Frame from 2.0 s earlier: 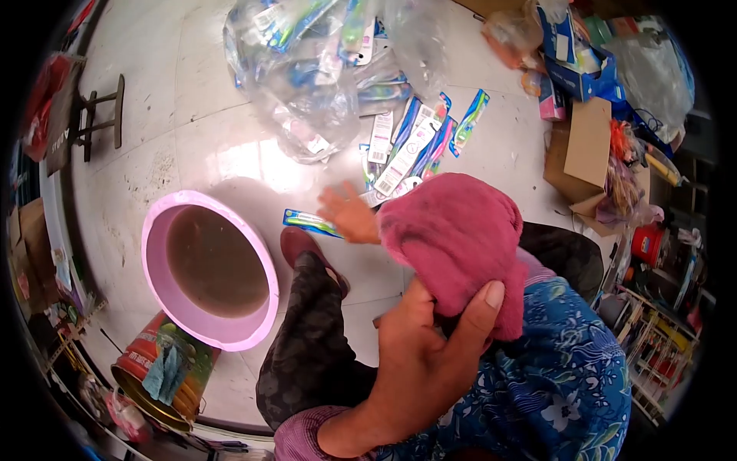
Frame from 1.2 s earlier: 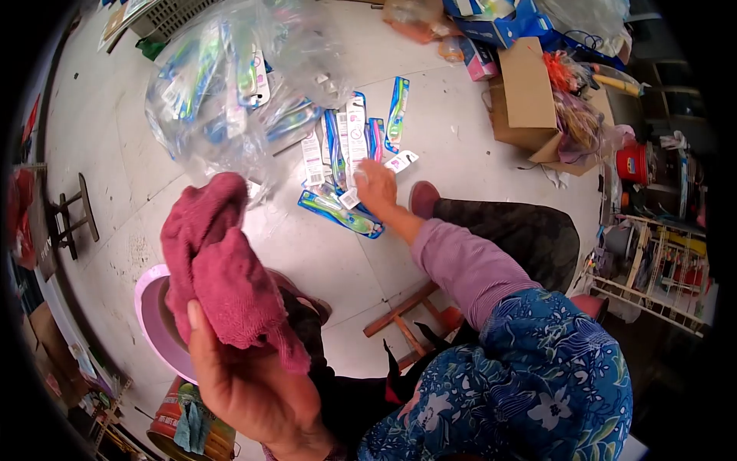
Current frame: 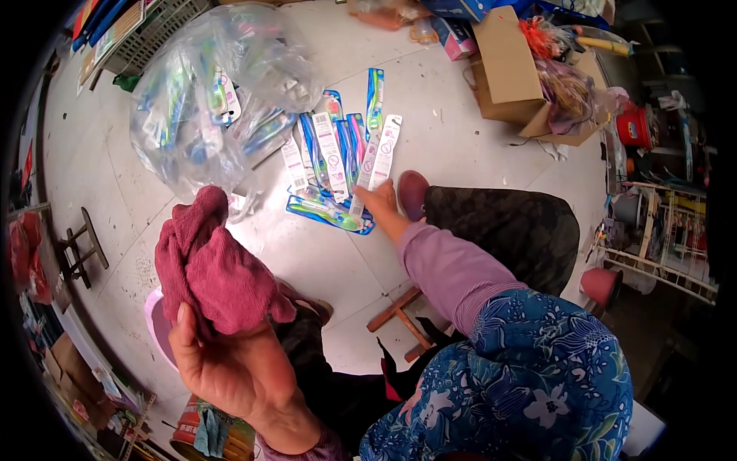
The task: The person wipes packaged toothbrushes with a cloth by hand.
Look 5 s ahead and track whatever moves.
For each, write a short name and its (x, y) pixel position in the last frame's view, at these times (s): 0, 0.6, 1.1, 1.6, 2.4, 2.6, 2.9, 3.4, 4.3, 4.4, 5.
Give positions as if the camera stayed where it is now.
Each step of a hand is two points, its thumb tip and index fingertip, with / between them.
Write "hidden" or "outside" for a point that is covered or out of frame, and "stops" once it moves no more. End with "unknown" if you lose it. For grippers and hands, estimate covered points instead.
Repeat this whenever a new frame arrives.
pink cloth: (217, 267) (222, 266) (247, 261) (349, 277) (335, 208) (333, 205) (355, 196) (476, 191) (437, 277) (438, 279) (491, 200)
packaged blue toothbrush: (370, 159) (366, 170) (385, 133) (395, 167) (276, 246) (277, 260) (354, 287) (195, 272) (402, 300) (410, 314) (454, 330)
packaged pink toothbrush: (386, 152) (372, 164) (375, 115) (613, 174) (362, 246) (381, 298) (529, 379) (170, 327) outside outside outside
left hand: (175, 317)/(178, 261) (181, 309)/(185, 252) (172, 290)/(188, 229) (313, 210)/(322, 169) (250, 237)/(278, 176) (233, 260)/(269, 164) (311, 243)/(333, 172) (178, 255)/(177, 196) (285, 231)/(280, 184) (297, 231)/(285, 184) (367, 247)/(339, 196)
right hand: (355, 189)/(379, 183) (366, 190)/(378, 193) (341, 135)/(339, 142) (458, 243)/(389, 190) (386, 203)/(395, 235) (405, 171)/(373, 113) (387, 231)/(340, 231) (465, 134)/(427, 141) (396, 242)/(392, 242) (394, 248)/(390, 247) (484, 190)/(457, 138)

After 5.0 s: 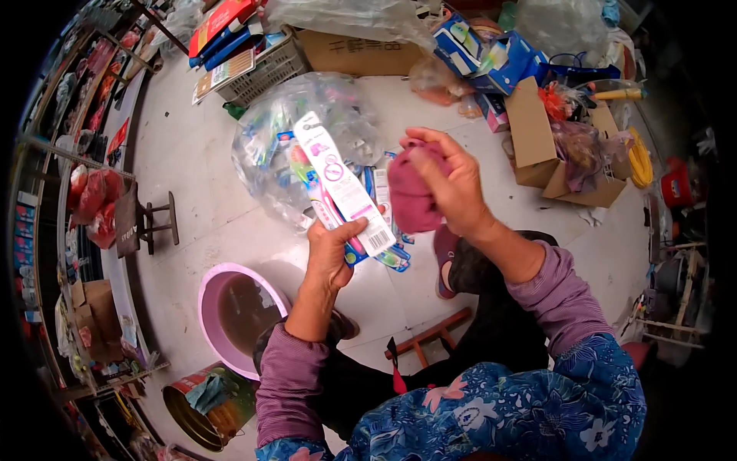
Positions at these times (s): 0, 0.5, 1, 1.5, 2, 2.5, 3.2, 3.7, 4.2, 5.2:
pink cloth: (415, 187) (395, 143) (385, 180) (374, 190) (409, 222) (423, 212) (428, 214) (423, 178) (415, 144) (420, 156)
packaged blue toothbrush: (343, 184) (416, 223) (411, 227) (404, 232) (368, 190) (396, 173) (370, 219) (340, 204) (383, 207) (355, 193)
packaged pink toothbrush: (319, 198) (385, 211) (379, 217) (378, 230) (347, 178) (397, 180) (399, 221) (370, 204) (416, 227) (395, 218)
left hand: (362, 220)/(356, 196) (417, 263)/(418, 235) (410, 261)/(413, 236) (400, 262)/(402, 233) (373, 235)/(368, 213) (406, 250)/(375, 198) (400, 236)/(381, 217) (383, 226)/(378, 206) (418, 259)/(413, 237) (397, 246)/(395, 233)
right hand: (402, 176)/(397, 157) (384, 155)/(389, 145) (377, 188)/(384, 178) (368, 202)/(378, 199) (385, 192)/(389, 192) (392, 193)/(382, 185) (395, 200)/(384, 185) (415, 159)/(411, 151) (404, 139)/(403, 128) (412, 164)/(408, 150)

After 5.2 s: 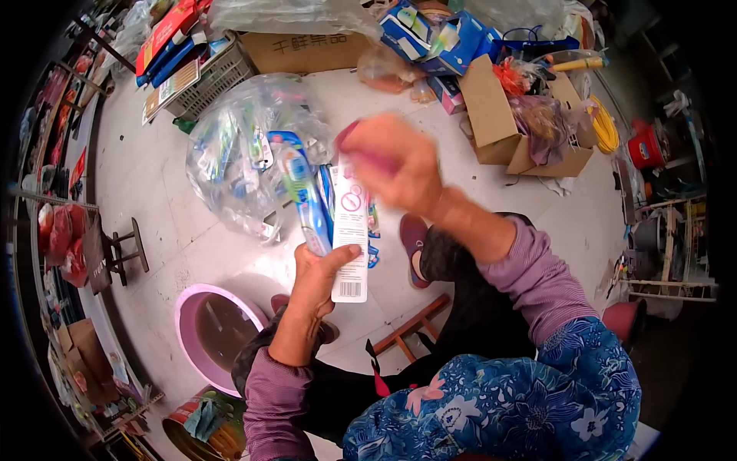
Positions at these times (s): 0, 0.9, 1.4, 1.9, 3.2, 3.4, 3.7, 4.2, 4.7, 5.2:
pink cloth: (366, 150) (390, 122) (440, 95) (377, 233) (393, 214) (394, 213) (397, 213) (396, 219) (396, 209) (400, 176)
packaged blue toothbrush: (304, 198) (294, 196) (272, 192) (275, 193) (307, 198) (311, 200) (315, 200) (318, 214) (298, 213) (332, 237)
packaged pink toothbrush: (350, 219) (347, 224) (337, 216) (334, 203) (348, 198) (349, 196) (350, 198) (351, 207) (331, 207) (352, 230)
left hand: (356, 250)/(353, 235) (348, 249)/(348, 231) (334, 247)/(325, 217) (337, 228)/(329, 212) (335, 226)/(326, 214) (338, 227)/(327, 212) (339, 226)/(331, 210) (355, 246)/(342, 223) (333, 242)/(323, 220) (314, 268)/(317, 248)
right hand: (358, 160)/(351, 145) (388, 98)/(388, 99) (468, 61)/(463, 58) (338, 201)/(332, 198) (359, 209)/(341, 199) (359, 207)/(342, 198) (359, 208)/(347, 200) (360, 219)/(348, 211) (360, 207)/(356, 203) (378, 181)/(373, 175)

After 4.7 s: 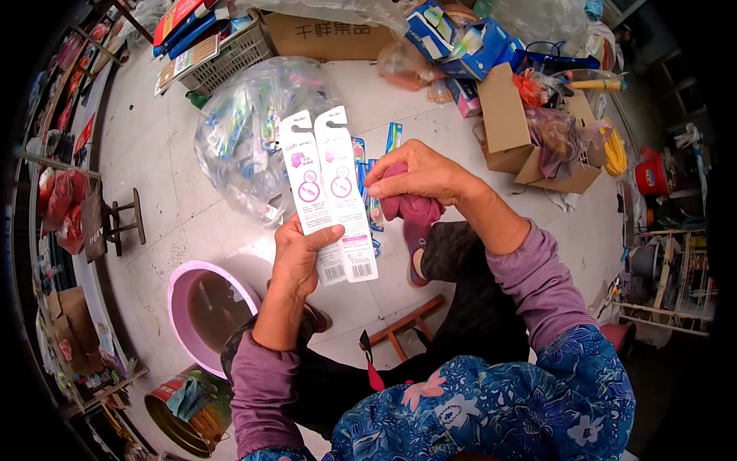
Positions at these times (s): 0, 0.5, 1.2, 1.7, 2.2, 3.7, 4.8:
pink cloth: (410, 203) (419, 170) (393, 228) (389, 228) (390, 198) (382, 236) (360, 157)
packaged blue toothbrush: (310, 196) (340, 225) (310, 186) (333, 194) (346, 219) (280, 189) (380, 225)
packaged pink toothbrush: (344, 194) (363, 219) (347, 187) (347, 196) (344, 219) (309, 190) (356, 223)
left hand: (343, 229)/(335, 206) (319, 254)/(324, 235) (340, 220)/(331, 198) (333, 206)/(351, 209) (315, 251)/(313, 232) (322, 205)/(329, 202) (381, 249)/(381, 233)
right hand: (375, 197)/(370, 192) (397, 172)/(391, 166) (355, 202)/(361, 203) (352, 206)/(347, 202) (368, 202)/(359, 184) (350, 215)/(351, 214) (355, 159)/(351, 152)

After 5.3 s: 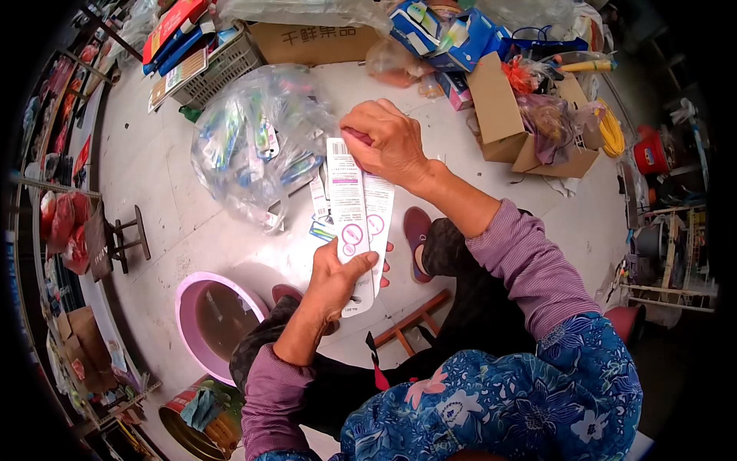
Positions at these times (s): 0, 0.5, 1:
pink cloth: (359, 136) (358, 171) (355, 195)
packaged blue toothbrush: (378, 219) (378, 211) (371, 167)
packaged pink toothbrush: (349, 221) (351, 226) (333, 179)
right hand: (352, 135)/(354, 134) (332, 192)/(334, 190) (329, 233)/(332, 231)

